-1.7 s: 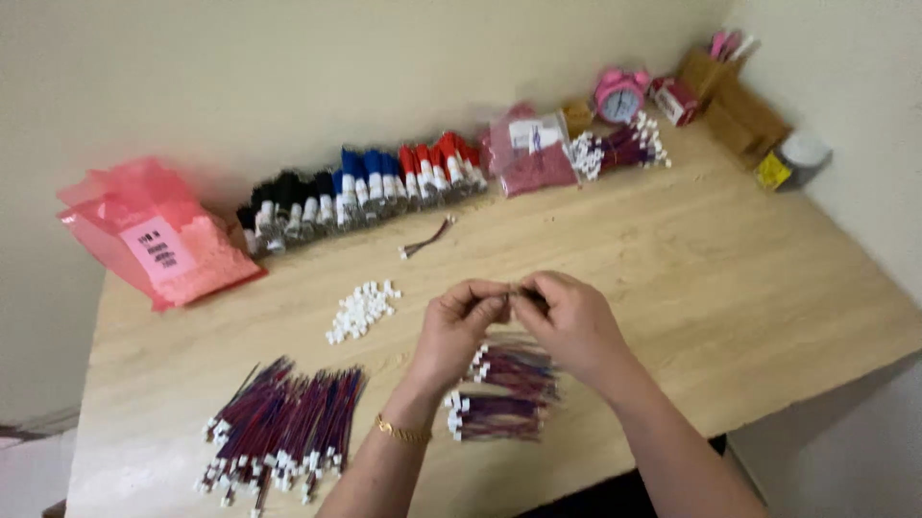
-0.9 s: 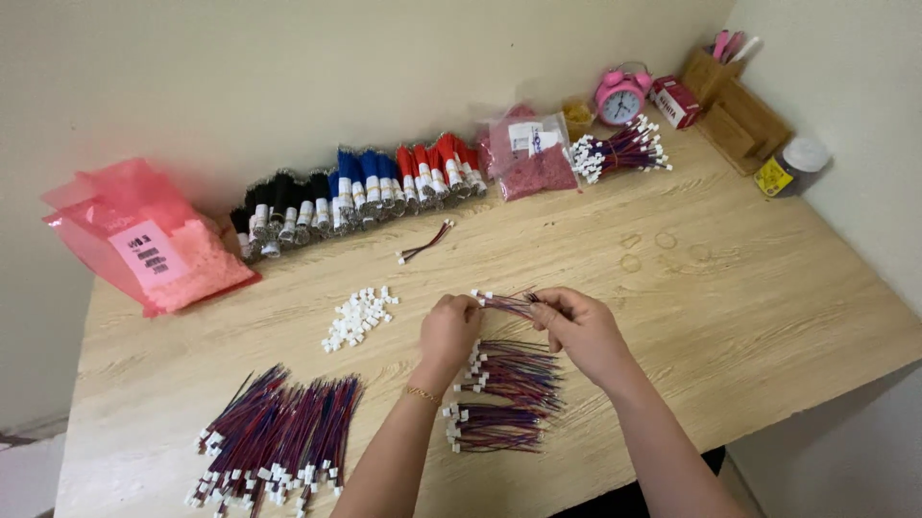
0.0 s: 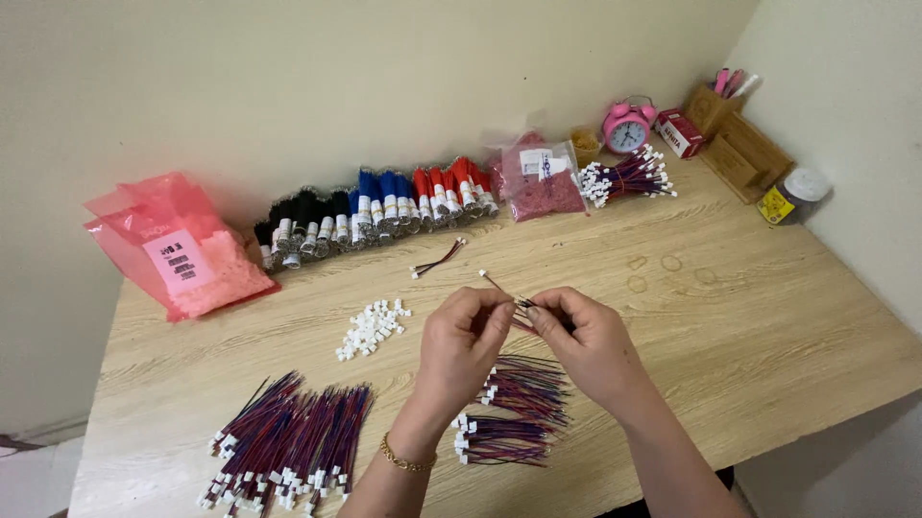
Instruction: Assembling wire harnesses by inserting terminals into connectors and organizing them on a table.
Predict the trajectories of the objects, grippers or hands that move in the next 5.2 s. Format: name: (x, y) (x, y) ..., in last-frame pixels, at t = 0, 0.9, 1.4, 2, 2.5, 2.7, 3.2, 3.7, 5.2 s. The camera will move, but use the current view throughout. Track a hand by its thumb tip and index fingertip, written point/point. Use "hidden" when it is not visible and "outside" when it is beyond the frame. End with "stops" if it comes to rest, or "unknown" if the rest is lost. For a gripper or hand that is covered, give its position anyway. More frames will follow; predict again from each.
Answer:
small bunch of black wires: (533, 307) (546, 310) (545, 313) (528, 330) (526, 326) (522, 337) (553, 281) (531, 285) (549, 308)
red-blue wire with white connector: (497, 285) (497, 285) (497, 285) (497, 285) (497, 285) (497, 285) (510, 271) (554, 254) (553, 305)
left hand: (508, 306)/(512, 303) (504, 314)/(511, 304) (502, 317)/(508, 306) (500, 331)/(505, 324) (501, 332)/(508, 323) (479, 304)/(478, 289) (482, 284)/(484, 281) (518, 288)/(519, 280) (511, 314)/(513, 292)
right hand: (533, 312)/(524, 307) (531, 315)/(534, 315) (527, 317)/(534, 317) (513, 337)/(515, 334) (512, 332)/(513, 329) (517, 344)/(522, 347) (550, 292)/(545, 297) (529, 293)/(526, 297) (536, 311)/(541, 312)

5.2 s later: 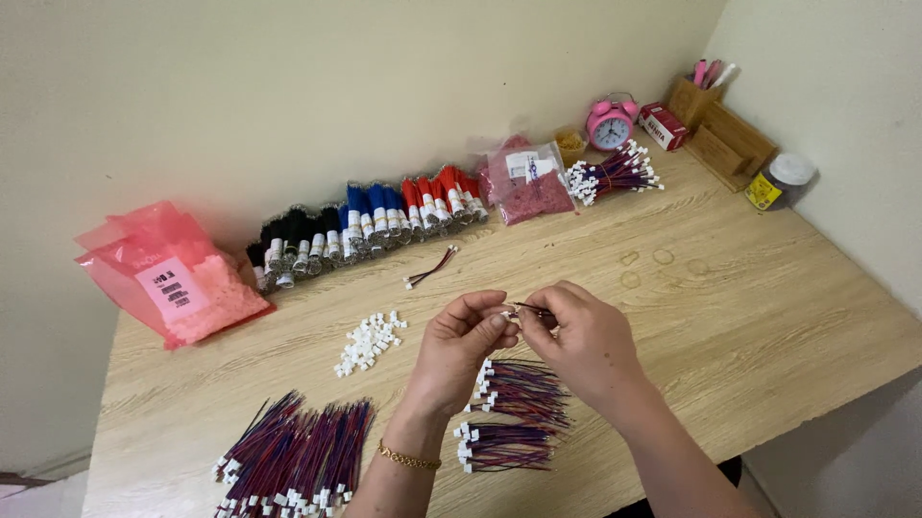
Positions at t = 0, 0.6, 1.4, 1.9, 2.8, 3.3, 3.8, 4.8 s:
small bunch of black wires: (536, 311) (528, 309) (519, 347) (524, 304) (536, 301) (534, 308) (540, 310) (530, 305)
left hand: (501, 319)/(502, 296) (495, 320)/(496, 301) (487, 325)/(488, 311) (492, 329)/(485, 322) (509, 307)/(510, 307) (501, 312)/(505, 300) stops
right hand: (523, 315)/(528, 316) (515, 315)/(519, 316) (516, 352)/(518, 349) (530, 309)/(526, 311) (522, 315)/(518, 309) (525, 313)/(525, 310) stops

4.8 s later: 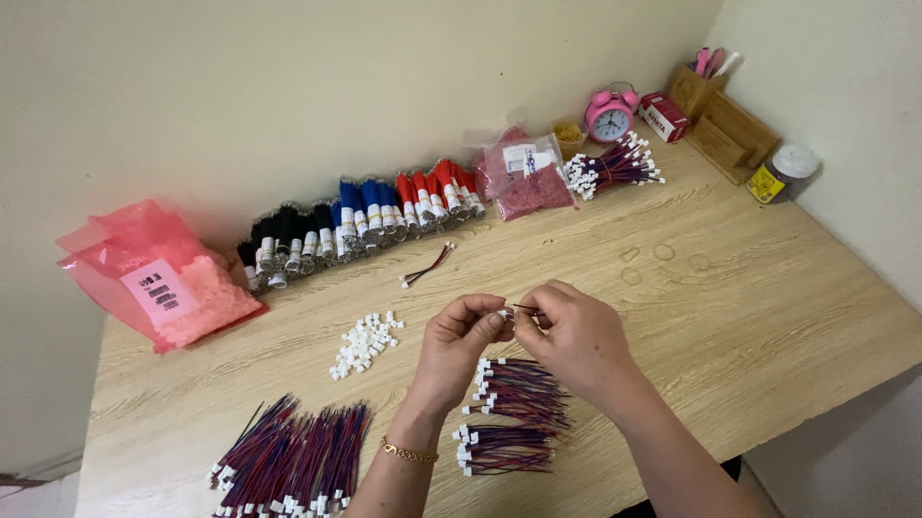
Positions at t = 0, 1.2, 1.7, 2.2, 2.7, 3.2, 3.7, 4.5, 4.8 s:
red-blue wire with white connector: hidden (501, 311) (506, 309) (509, 316) (511, 317) (509, 317) (524, 331) hidden hidden
left hand: (496, 316)/(500, 302) (481, 311)/(477, 304) (485, 311)/(489, 299) (491, 318)/(499, 308) (497, 321)/(502, 312) (498, 322)/(504, 315) (504, 338)/(509, 329) (491, 371)/(488, 339) (487, 459)/(463, 396)
right hand: (519, 317)/(522, 321) (527, 307)/(529, 302) (520, 307)/(511, 304) (517, 320)/(516, 324) (518, 322)/(520, 331) (515, 323)/(516, 332) (520, 336)/(522, 334) (502, 384)/(510, 349) (532, 396)/(541, 360)

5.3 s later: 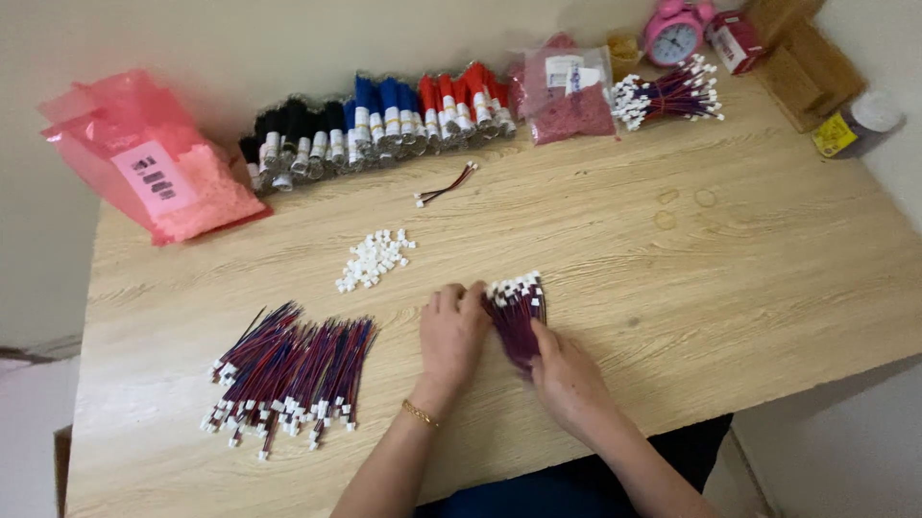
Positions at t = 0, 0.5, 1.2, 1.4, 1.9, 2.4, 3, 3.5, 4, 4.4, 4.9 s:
pile of white connectors: (375, 259) (375, 259) (375, 259) (375, 259) (375, 243) (384, 244) (386, 240) (366, 210) (350, 215) (324, 233) (295, 242)
larger bunch of wire harnesses: (517, 314) (523, 292) (526, 283) (533, 276) (523, 272) stops
left hand: (476, 314)/(478, 293) (521, 313)/(509, 278) (540, 315)/(521, 267) (541, 300)/(532, 257) (408, 250)/(368, 216) (415, 252)/(373, 220) (428, 244)/(394, 216) (392, 210)/(387, 207) (392, 200)/(345, 176) (356, 200)/(354, 186) (348, 201)/(344, 179)
right hand: (536, 359)/(536, 319) (522, 356)/(512, 316) (581, 281)/(574, 264) (581, 271)/(579, 256) (561, 306)/(573, 275) (555, 308)/(569, 275) (560, 308)/(571, 276) (560, 304)/(573, 271) (561, 301)/(573, 269) (562, 297)/(575, 269) (568, 294)/(581, 266)

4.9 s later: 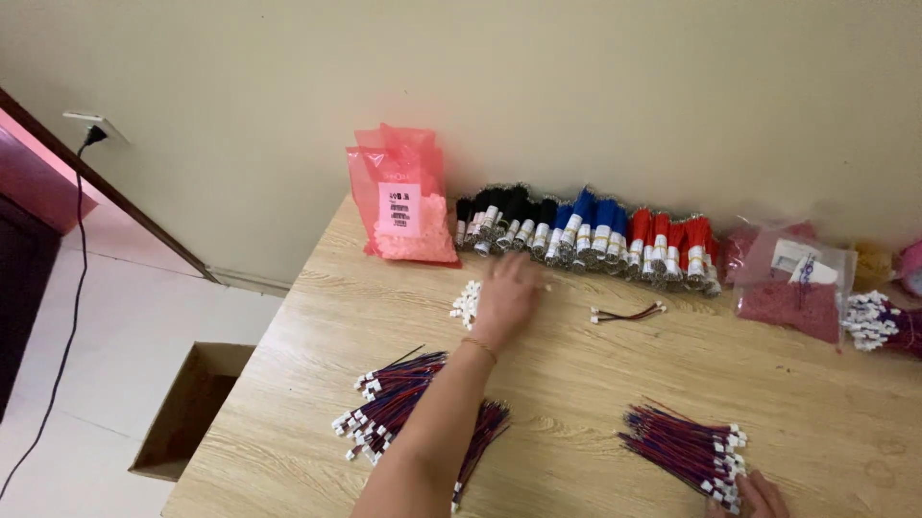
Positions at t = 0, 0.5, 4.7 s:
pink plastic bag of connectors: (403, 206) (403, 206) (575, 191)
left hand: (533, 292)/(537, 272) (551, 292)/(553, 287) (600, 84)/(574, 108)
right hand: (712, 491)/(740, 469) (717, 485)/(739, 461) outside/(786, 514)

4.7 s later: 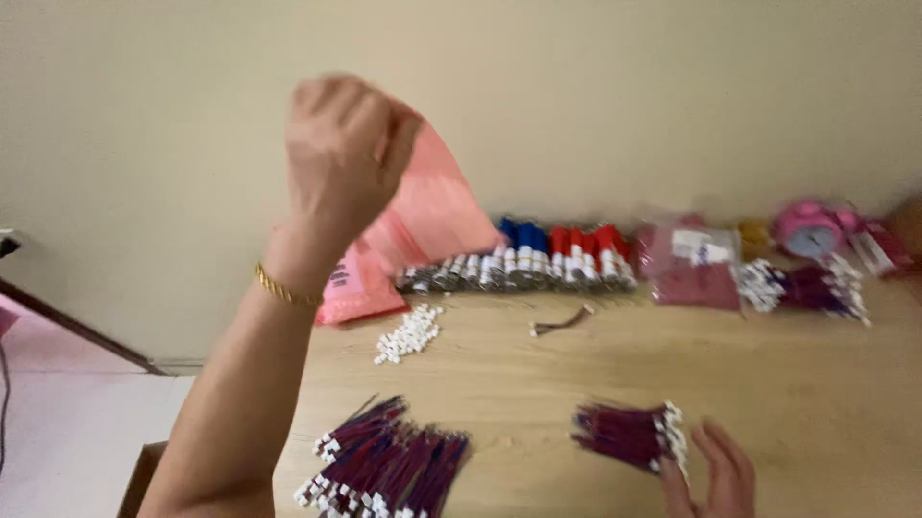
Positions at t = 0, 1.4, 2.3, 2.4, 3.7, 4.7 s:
pink plastic bag of connectors: (418, 201) (833, 414) (709, 444) (706, 447) (645, 433) (646, 428)
left hand: (413, 105)/(397, 130) (709, 367)/(713, 291) (584, 372)/(591, 353) (603, 393)/(613, 377) (525, 365)/(567, 376) (515, 367)/(553, 370)
right hand: (665, 463)/(697, 430) (829, 478)/(799, 405) (723, 505)/(730, 455) (713, 500)/(721, 450) (669, 478)/(675, 443) (672, 472)/(686, 432)

